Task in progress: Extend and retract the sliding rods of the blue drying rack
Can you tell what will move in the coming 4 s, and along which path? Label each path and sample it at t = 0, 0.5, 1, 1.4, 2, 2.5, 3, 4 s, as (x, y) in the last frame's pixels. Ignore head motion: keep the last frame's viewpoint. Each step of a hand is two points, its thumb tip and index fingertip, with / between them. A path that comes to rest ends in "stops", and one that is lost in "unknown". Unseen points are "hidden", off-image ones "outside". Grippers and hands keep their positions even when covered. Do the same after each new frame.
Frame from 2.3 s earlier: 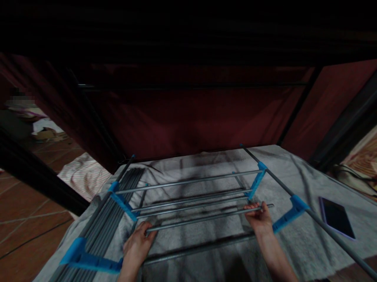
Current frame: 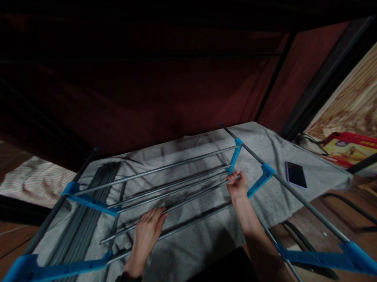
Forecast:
gray metal rod: (181, 204) (184, 200) (185, 202) (183, 203) (184, 205) (183, 210) (182, 207) (189, 201)
left hand: (166, 216)/(166, 211) (162, 219)/(162, 212) (160, 217)/(162, 213) (151, 218)/(152, 218) (142, 221)/(148, 216) (172, 218)/(175, 214) (171, 216)/(171, 214) (150, 218)/(152, 219)
right hand: (240, 171)/(238, 175) (239, 167)/(238, 171) (243, 171)/(242, 177) (243, 177)/(245, 180) (227, 181)/(231, 186) (216, 193)/(218, 191) (212, 192)/(214, 189) (225, 187)/(225, 186)

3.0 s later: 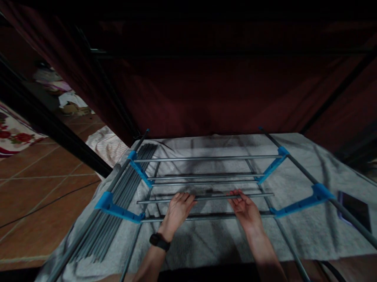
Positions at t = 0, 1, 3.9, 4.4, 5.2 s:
gray metal rod: (206, 198) (212, 196) (208, 192) (213, 189) (210, 193)
left hand: (195, 203)/(195, 201) (177, 198)/(178, 199) (175, 203)/(179, 202) (175, 201)/(178, 197) (180, 203)/(180, 200)
right hand: (239, 194)/(240, 192) (251, 195)/(252, 194) unknown

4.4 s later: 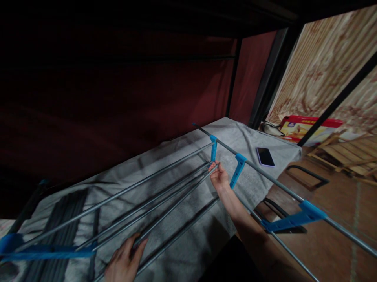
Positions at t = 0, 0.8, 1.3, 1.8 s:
gray metal rod: (176, 204) (173, 212) (172, 210) (170, 214)
left hand: (137, 249)/(141, 240) (141, 249)/(143, 243) (142, 244)/(143, 238) (149, 234)/(148, 233)
right hand: (219, 164)/(218, 163) (212, 170)/(213, 169) (207, 177)/(208, 175) (207, 188)/(207, 185)

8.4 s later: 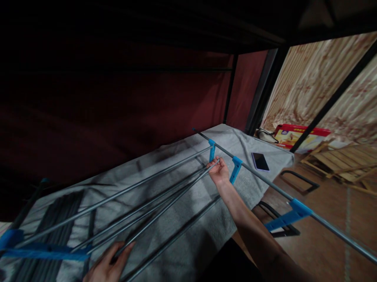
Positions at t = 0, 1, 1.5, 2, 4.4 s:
gray metal rod: (177, 199) (176, 210) (171, 216) (170, 217) (166, 203)
left hand: (126, 250)/(128, 245) (138, 238)/(136, 246) (133, 246)/(124, 251) (133, 246)/(131, 249) (133, 242)/(139, 234)
right hand: (220, 158)/(218, 159) (225, 167)/(220, 175) (222, 177)/(220, 180) (213, 184)/(216, 187) (198, 170)/(201, 174)

